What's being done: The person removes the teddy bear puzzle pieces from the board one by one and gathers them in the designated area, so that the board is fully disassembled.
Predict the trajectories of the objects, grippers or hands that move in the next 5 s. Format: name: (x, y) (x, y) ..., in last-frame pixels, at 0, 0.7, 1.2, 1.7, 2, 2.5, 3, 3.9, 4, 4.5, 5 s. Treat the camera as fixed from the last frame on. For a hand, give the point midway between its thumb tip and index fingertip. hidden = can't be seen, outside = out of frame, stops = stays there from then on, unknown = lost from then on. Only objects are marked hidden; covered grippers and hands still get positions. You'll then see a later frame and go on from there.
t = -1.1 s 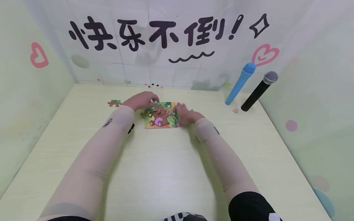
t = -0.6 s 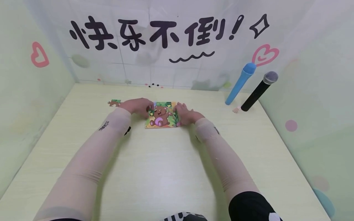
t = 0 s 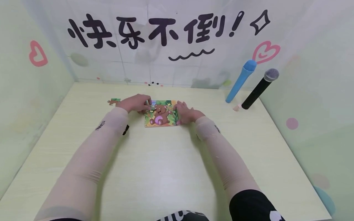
green and yellow corner puzzle piece: (149, 109) (150, 109) (143, 104) (132, 101) (120, 99) (105, 101) (98, 102) stops
left hand: (150, 108) (150, 112) (145, 106) (132, 102) (119, 101) (101, 101) (95, 103) (92, 98) (93, 97) (109, 95) (135, 102)

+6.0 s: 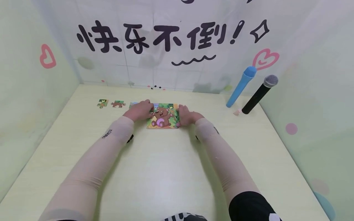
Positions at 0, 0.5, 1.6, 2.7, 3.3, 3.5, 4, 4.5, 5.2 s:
puzzle piece with brown bear arm: (153, 114) (153, 114) (154, 114) (154, 114) (154, 114) (153, 114) (154, 113) (151, 112) (139, 111)
left hand: (153, 114) (153, 117) (154, 116) (153, 115) (152, 115) (152, 115) (153, 114) (148, 112) (136, 112)

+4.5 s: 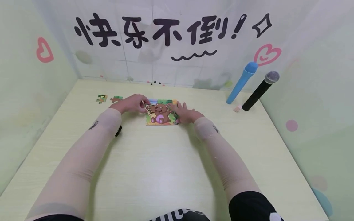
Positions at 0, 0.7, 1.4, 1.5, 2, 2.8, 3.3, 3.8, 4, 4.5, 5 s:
puzzle piece with brown bear arm: (150, 109) (139, 108) (131, 112) (132, 113) stops
left hand: (148, 108) (135, 108) (128, 112) (128, 113) (126, 113) (127, 113) (136, 110) (153, 110) (158, 112) (161, 112) (161, 114)

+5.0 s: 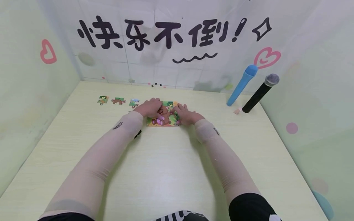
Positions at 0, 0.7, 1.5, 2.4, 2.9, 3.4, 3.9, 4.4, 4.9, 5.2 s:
brown bear center puzzle piece: (163, 112) (163, 112) (164, 112) (163, 111) (162, 110) (157, 109) (148, 108) (134, 107) (122, 108) (118, 108)
left hand: (162, 115) (162, 115) (163, 114) (161, 114) (160, 112) (156, 111) (147, 110) (132, 109) (120, 110) (115, 110)

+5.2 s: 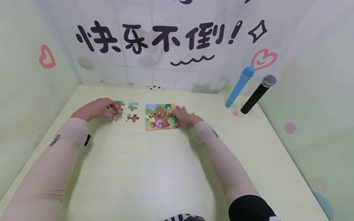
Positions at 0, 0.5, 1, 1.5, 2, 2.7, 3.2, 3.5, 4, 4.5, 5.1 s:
left hand: (114, 113) (111, 116) (112, 116) (124, 110) (144, 112) (162, 117) (167, 116) stops

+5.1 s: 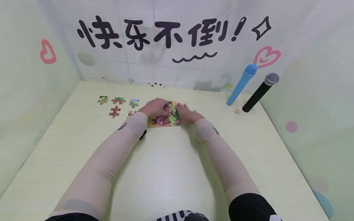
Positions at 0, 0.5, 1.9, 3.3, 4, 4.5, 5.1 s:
brown and green edge puzzle piece: (169, 109) (165, 109) (154, 108) (106, 108) (101, 112) (101, 112) hidden
left hand: (169, 112) (165, 110) (155, 108) (105, 109) (99, 112) (99, 110) (120, 107)

